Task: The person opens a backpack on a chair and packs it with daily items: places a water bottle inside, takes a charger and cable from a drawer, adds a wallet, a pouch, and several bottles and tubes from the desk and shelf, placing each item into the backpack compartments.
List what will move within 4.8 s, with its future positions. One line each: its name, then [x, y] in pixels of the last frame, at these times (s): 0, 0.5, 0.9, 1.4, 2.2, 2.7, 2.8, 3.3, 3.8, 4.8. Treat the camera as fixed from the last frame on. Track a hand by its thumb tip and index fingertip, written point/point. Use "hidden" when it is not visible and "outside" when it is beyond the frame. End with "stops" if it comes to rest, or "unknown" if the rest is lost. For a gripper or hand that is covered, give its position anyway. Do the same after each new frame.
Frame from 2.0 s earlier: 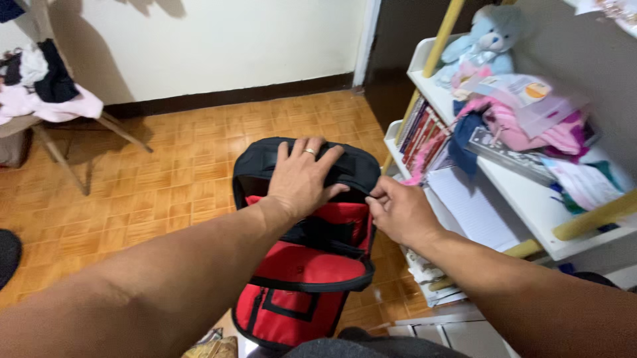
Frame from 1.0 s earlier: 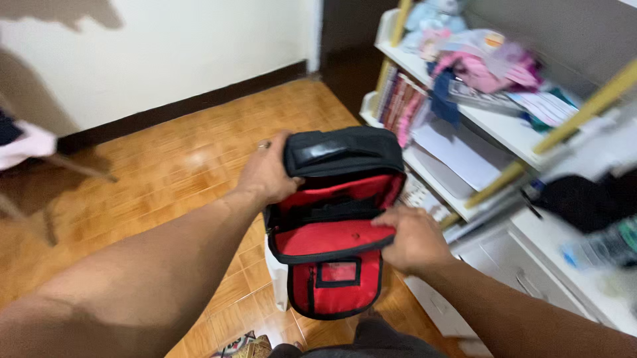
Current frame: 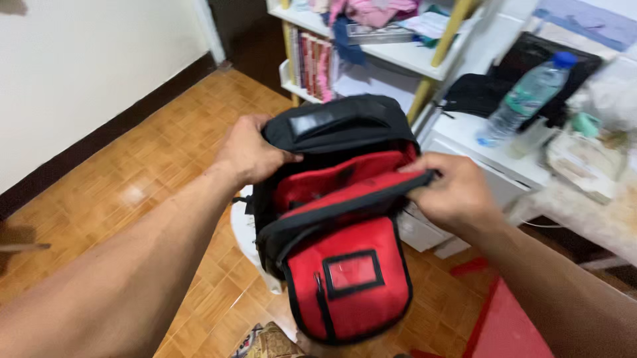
black backpack with red lining: [336, 209] [536, 285] [629, 329] [614, 316] outside [632, 303] [636, 303] outside outside outside
water bottle with blue cap: [526, 99] [526, 99] [526, 99] [526, 99] [526, 99] [526, 99] [526, 99] [526, 99] [526, 99] [513, 106]
left hand: [295, 160]/[282, 138] [519, 224]/[497, 193] [634, 255]/[615, 231] [622, 231]/[602, 206] [552, 246]/[534, 263] [605, 352]/[581, 348] [620, 340]/[602, 339] outside [546, 256]/[544, 261] [500, 128]/[477, 93]
right hand: [414, 193]/[408, 181] outside outside outside outside outside outside outside outside [528, 82]/[562, 51]

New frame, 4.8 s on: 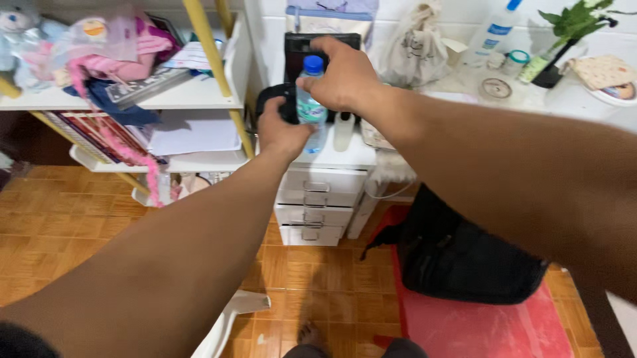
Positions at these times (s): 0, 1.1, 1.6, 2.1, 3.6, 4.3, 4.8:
black backpack with red lining: [468, 244] [468, 244] [515, 226] [513, 217] [527, 220] [495, 222] [485, 225]
water bottle with blue cap: [313, 105] [452, 252] [635, 184] [618, 169] [506, 219] [553, 205] [555, 205]
left hand: [315, 128]/[281, 102] [380, 242]/[391, 254] [475, 199]/[459, 194] [491, 287]/[495, 275] [489, 288]/[501, 284] [522, 253]/[497, 252] [528, 271]/[481, 248]
right hand: [304, 85]/[317, 44] [501, 237]/[488, 220] outside outside/[622, 129] [489, 197]/[483, 196] [555, 184]/[549, 182] [565, 174]/[560, 182]

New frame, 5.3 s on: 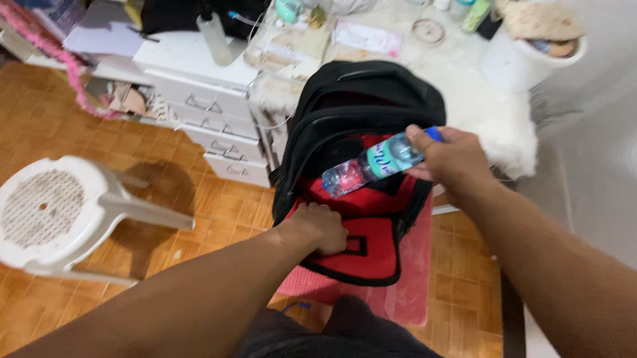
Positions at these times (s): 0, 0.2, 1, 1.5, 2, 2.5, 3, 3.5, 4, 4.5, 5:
black backpack with red lining: [360, 169] [367, 163] [368, 166] [371, 160] [371, 165] [375, 168] [365, 179] [361, 189] stops
water bottle with blue cap: [383, 161] [389, 161] [345, 199] [350, 218] hidden hidden hidden hidden hidden hidden hidden
small frosted spray bottle with black top: [215, 36] [215, 36] [215, 36] [215, 36] [215, 36] [215, 36] [215, 36] [215, 36] [215, 36] [208, 35] [188, 45]
left hand: [347, 233]/[332, 222] [344, 234]/[332, 226] [343, 240]/[326, 237] [344, 238]/[325, 226] [342, 240]/[323, 225] [342, 240]/[322, 226] [341, 233]/[324, 220] [268, 180]/[270, 177] [204, 82]/[202, 78] [220, 52]/[218, 41] [168, 29]/[198, 45]
right hand: [412, 129]/[412, 140] [416, 132]/[421, 139] [370, 185]/[364, 194] [377, 213]/[382, 212] [361, 222]/[363, 224] [347, 224]/[348, 222] [367, 203]/[359, 199] [322, 148]/[316, 143] [208, 42]/[223, 31] [194, 29]/[216, 22] outside/[212, 11]

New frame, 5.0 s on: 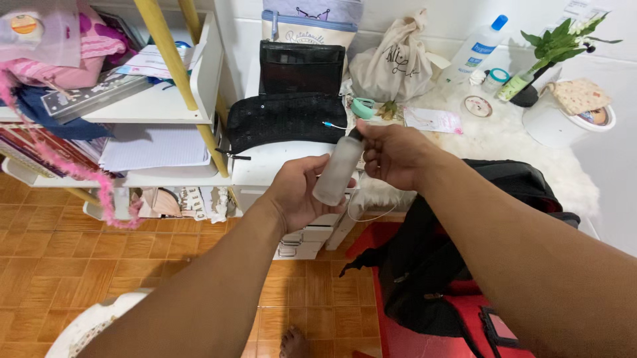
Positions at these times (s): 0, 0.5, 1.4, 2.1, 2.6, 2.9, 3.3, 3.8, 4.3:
black backpack with red lining: [463, 259] [463, 259] [463, 259] [446, 250] [463, 248] [475, 248] [466, 247] [463, 251] [462, 240]
small frosted spray bottle with black top: [339, 167] [338, 173] [507, 291] [525, 265] hidden hidden hidden hidden hidden
left hand: [323, 156]/[350, 166] [325, 174]/[349, 157] [480, 280]/[478, 275] [508, 301]/[476, 281] [505, 298]/[473, 299] [503, 294]/[483, 283] [498, 296]/[462, 278] [492, 306]/[463, 284] [514, 292]/[497, 283]
right hand: [358, 120]/[364, 135] [363, 119]/[352, 127] [522, 284]/[506, 267] [538, 279]/[536, 250] [501, 277]/[498, 270] [511, 273]/[503, 263] [509, 274]/[496, 269] [537, 270]/[524, 261] [540, 265]/[531, 259]

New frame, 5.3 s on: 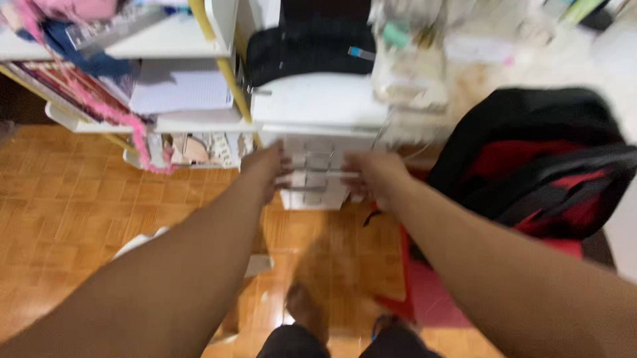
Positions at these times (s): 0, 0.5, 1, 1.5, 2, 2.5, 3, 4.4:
white drawer with metal handle: [318, 151] [321, 147] [322, 146] [327, 159] [328, 182] [324, 184] stops
white charger with coiled cable: hidden hidden hidden [312, 165] [312, 165] [312, 165] [309, 161] [453, 279]
left hand: [283, 140]/[286, 151] [275, 115]/[272, 132] [278, 116]/[265, 133] [280, 112]/[271, 138] [285, 109]/[273, 132] [293, 145]/[269, 141] [287, 153]/[282, 153] [455, 215]/[453, 234]
right hand: [347, 153]/[346, 163] [350, 122]/[334, 153] [349, 124]/[330, 151] [337, 146]/[328, 171] [338, 181]/[333, 203] [345, 190]/[335, 207] [340, 204]/[336, 224] [484, 260]/[459, 255]

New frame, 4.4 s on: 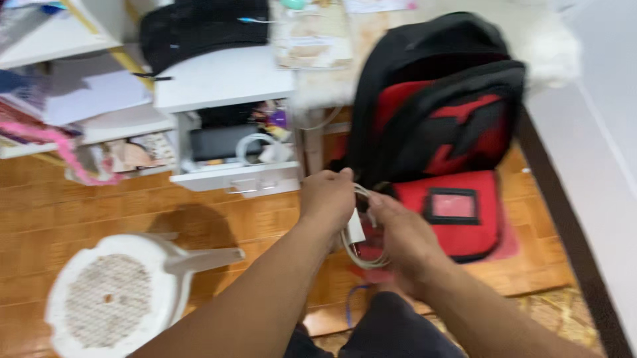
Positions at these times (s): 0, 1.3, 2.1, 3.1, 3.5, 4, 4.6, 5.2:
black backpack with red lining: [438, 139] [400, 125] [411, 127] [423, 121] [427, 127] [434, 123] [438, 130] [421, 134]
white charger with coiled cable: [360, 229] [527, 223] [534, 146] [436, 135] hidden hidden hidden hidden
left hand: [348, 166]/[352, 186] [404, 137]/[378, 148] [435, 165]/[428, 149] [437, 165]/[440, 159] [435, 171]/[443, 165] [429, 166]/[435, 161] [430, 162]/[431, 152] [277, 171]/[277, 168]
right hand: [378, 204]/[363, 205] [536, 197]/[515, 218] [550, 128]/[528, 136] [450, 148]/[430, 137] [414, 171]/[403, 168] [406, 176]/[397, 177] [479, 100]/[465, 113] [286, 134]/[283, 136]

